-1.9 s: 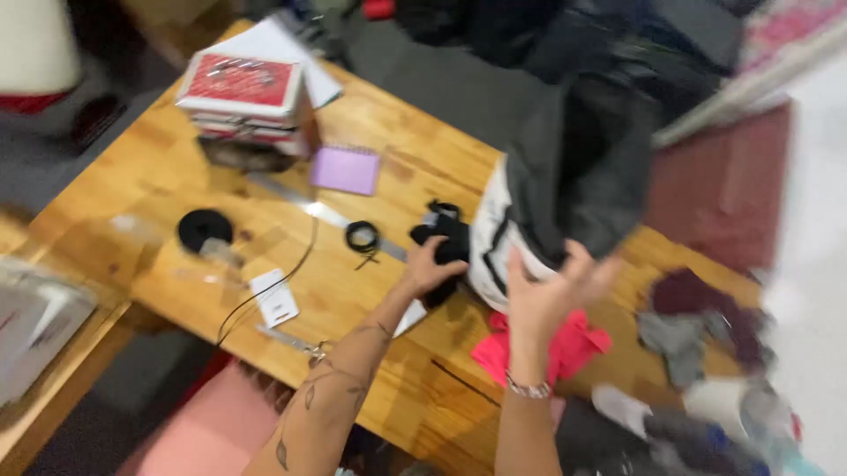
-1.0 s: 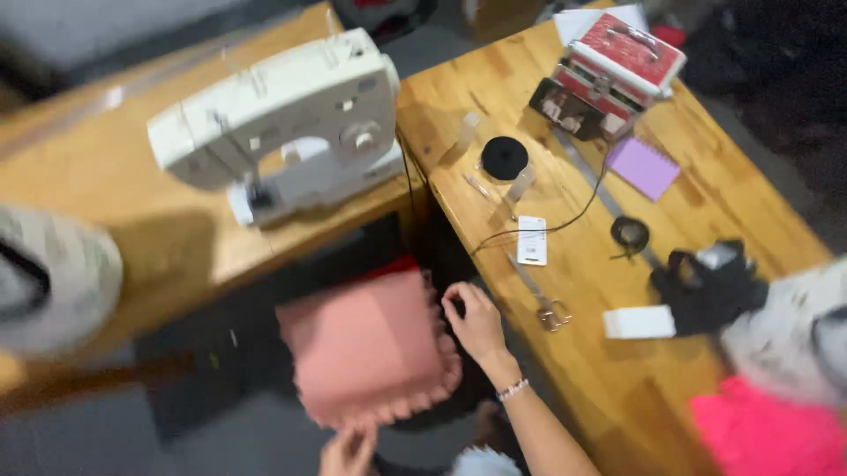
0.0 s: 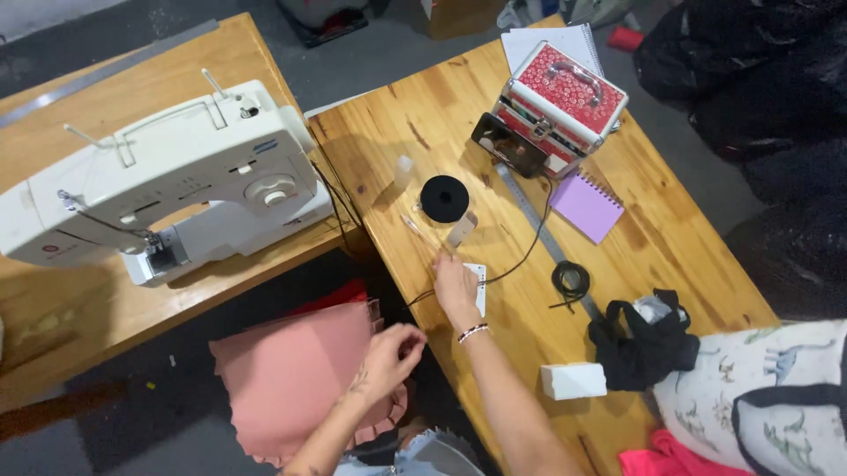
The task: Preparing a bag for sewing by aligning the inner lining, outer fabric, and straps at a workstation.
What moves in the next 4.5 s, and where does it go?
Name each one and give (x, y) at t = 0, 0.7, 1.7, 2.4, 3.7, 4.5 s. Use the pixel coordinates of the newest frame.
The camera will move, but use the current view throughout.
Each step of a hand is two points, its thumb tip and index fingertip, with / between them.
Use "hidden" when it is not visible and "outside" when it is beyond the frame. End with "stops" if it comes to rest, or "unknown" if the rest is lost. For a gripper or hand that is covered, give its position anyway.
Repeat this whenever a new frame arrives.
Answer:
white needle packet card: (476, 286) (476, 286) (476, 286) (470, 290) (504, 306) (504, 306)
left hand: (418, 345)/(424, 343) (454, 301)/(455, 296) (462, 291)/(460, 284) (443, 312)/(442, 305) (449, 321)/(445, 314) (442, 327)/(441, 321)
right hand: (440, 267)/(441, 264) (486, 250)/(484, 248) (481, 228)/(486, 222) (475, 299)/(493, 286) (463, 266)/(463, 264) (510, 253)/(509, 249)

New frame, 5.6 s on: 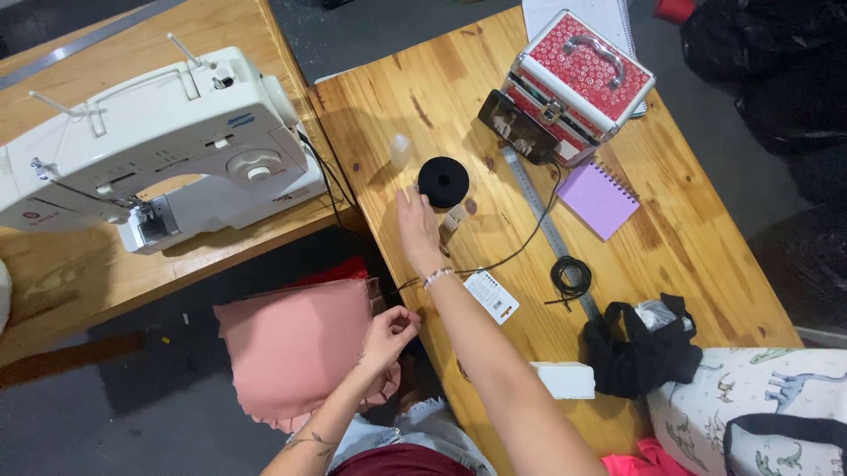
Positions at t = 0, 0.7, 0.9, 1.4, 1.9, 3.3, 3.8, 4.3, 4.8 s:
white needle packet card: (491, 296) (491, 296) (491, 296) (491, 296) (491, 296) (495, 297) (520, 283) (504, 177) (501, 176)
metal scissors: (468, 341) (468, 341) (468, 341) (468, 341) (468, 341) (468, 341) (468, 341) (486, 339) (515, 344)
small white box: (564, 381) (564, 381) (564, 381) (580, 379) (579, 365) (558, 346) stops
left hand: (416, 329)/(419, 320) (461, 372)/(463, 362) (531, 390)/(535, 375) (559, 389)/(558, 358) (555, 358)/(569, 334) (488, 390)/(503, 366) (437, 346)/(438, 321) (480, 342)/(471, 312) (508, 344)/(499, 313)
right hand: (406, 206)/(400, 195) (497, 340)/(492, 337) (551, 411)/(603, 409) (533, 391)/(589, 381) (519, 368)/(576, 357) (508, 317)/(512, 302) (519, 291)/(529, 281) (507, 188)/(515, 177) (504, 217)/(505, 219)

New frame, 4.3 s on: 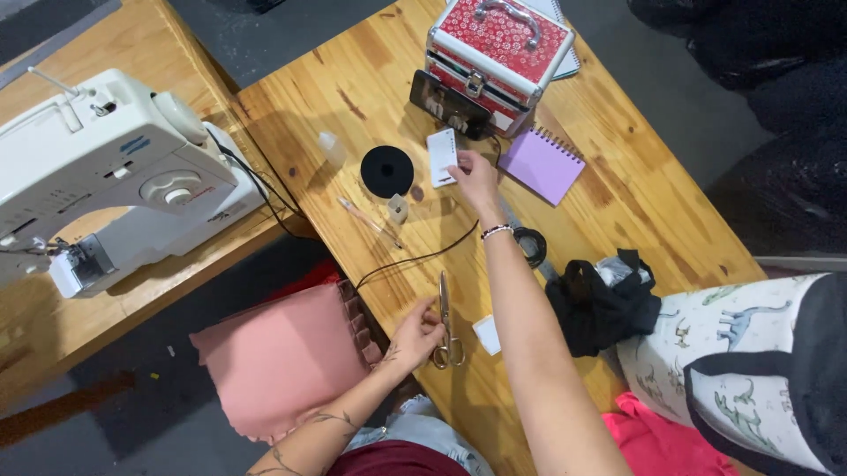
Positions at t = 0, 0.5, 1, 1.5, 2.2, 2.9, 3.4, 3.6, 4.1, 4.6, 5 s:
black ribbon roll: (386, 172) (386, 172) (386, 172) (386, 172) (386, 172) (383, 172) (386, 174) (387, 173) (336, 268) (308, 290) (336, 275)
metal scissors: (446, 325) (477, 326) (486, 303) stops
translucent plastic pin container: (398, 209) (398, 209) (398, 209) (398, 209) (382, 181) (358, 176) (336, 127) stops
translucent plastic cap: (331, 147) (331, 147) (331, 147) (331, 147) (340, 162) (346, 164) (329, 112) stops
left hand: (443, 329)/(433, 299) (472, 325)/(462, 296) (427, 331)/(428, 315) (357, 234)/(344, 224) (339, 161)/(343, 147) (353, 177)/(354, 151) (338, 130)/(330, 101) (335, 137)/(295, 109) (293, 275)/(291, 242) (259, 321)/(257, 290) (300, 305)/(315, 283)
right hand: (449, 168)/(456, 156) (451, 199)/(451, 200) (453, 198)/(449, 199) (385, 229)/(405, 178) (386, 195)/(392, 165) (382, 166)/(403, 138) (370, 196)/(399, 143) (371, 185)/(398, 157) (302, 315)/(331, 230) (300, 309)/(306, 271) (335, 296)/(338, 293)

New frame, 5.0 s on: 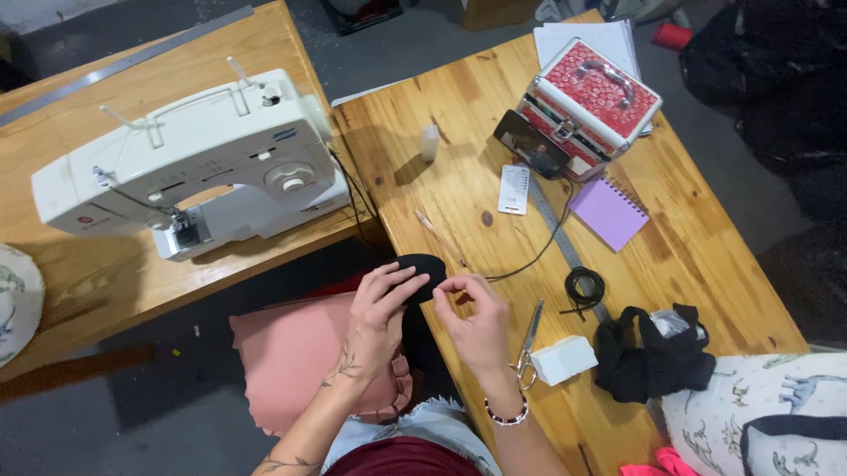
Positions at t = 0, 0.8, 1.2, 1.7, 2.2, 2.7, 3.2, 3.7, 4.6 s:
black ribbon roll: (418, 276) (433, 294) (433, 287) (416, 285) (431, 282) (469, 282) (394, 302) (297, 321) outside
left hand: (401, 294)/(425, 276) (421, 301)/(441, 283) (420, 293)/(438, 276) (409, 287)/(409, 263) (397, 274)/(408, 261) (265, 303)/(278, 299) (146, 359)/(164, 349) outside outside
right hand: (436, 291)/(440, 289) (458, 302)/(460, 297) (465, 291)/(464, 289) (490, 240)/(492, 243) (445, 285)/(448, 266) (451, 287)/(472, 264) (390, 305)/(402, 285) (284, 330)/(300, 309) outside

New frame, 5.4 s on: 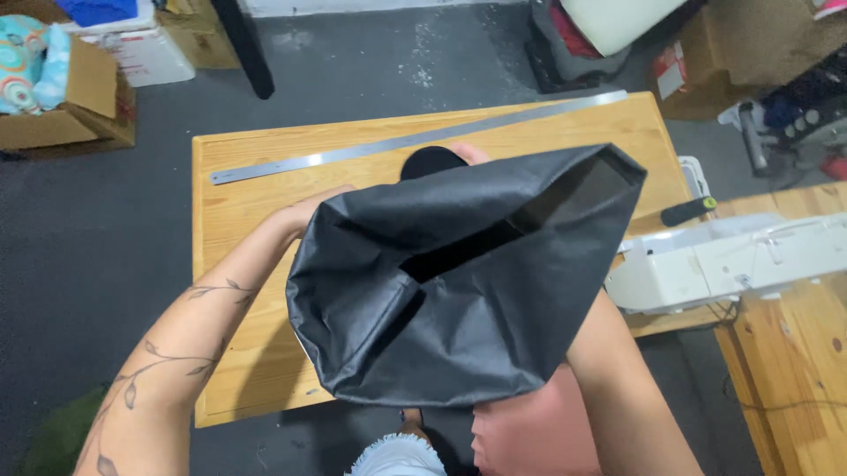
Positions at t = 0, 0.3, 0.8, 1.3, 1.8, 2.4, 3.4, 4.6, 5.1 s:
black ribbon roll: (434, 168) (481, 142) (642, 366) outside outside outside outside outside outside
left hand: (341, 182)/(343, 178) (357, 175)/(366, 170) outside/(559, 471) outside outside outside outside outside outside
right hand: (507, 160)/(492, 148) (547, 175)/(544, 154) (658, 375)/(670, 346) outside outside outside outside (806, 366)/(813, 367) outside

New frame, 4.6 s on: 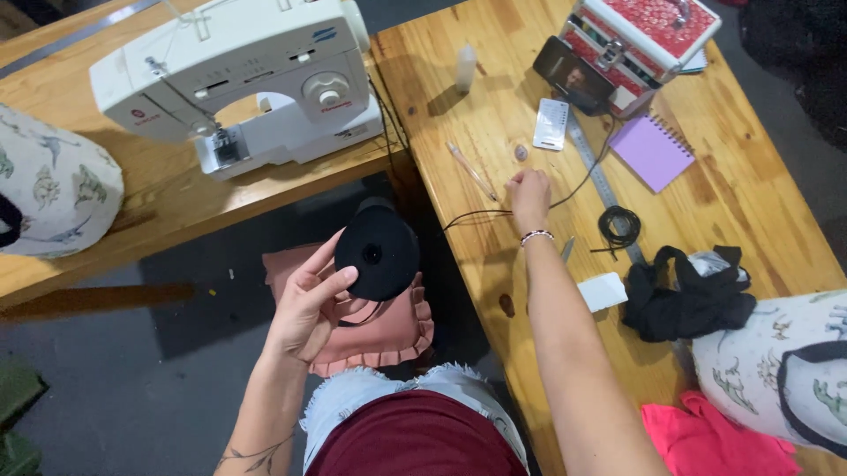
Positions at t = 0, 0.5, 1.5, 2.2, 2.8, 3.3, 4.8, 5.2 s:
black ribbon roll: (376, 254) (380, 261) (393, 274) (416, 280) (411, 294) (406, 296) (422, 319) (396, 354)
left hand: (352, 276)/(344, 232) (352, 280)/(354, 239) (369, 292)/(372, 252) (397, 305)/(378, 250) (392, 319)/(376, 264) (388, 319)/(374, 262) (394, 295)/(428, 332) (396, 328)/(410, 314)
right hand: (507, 184)/(514, 183) (476, 234)/(465, 240) (464, 253)/(437, 269) (474, 256)/(499, 236) (473, 266)/(481, 257) (463, 274)/(477, 265) (436, 325)/(467, 285) (425, 348)/(446, 316)

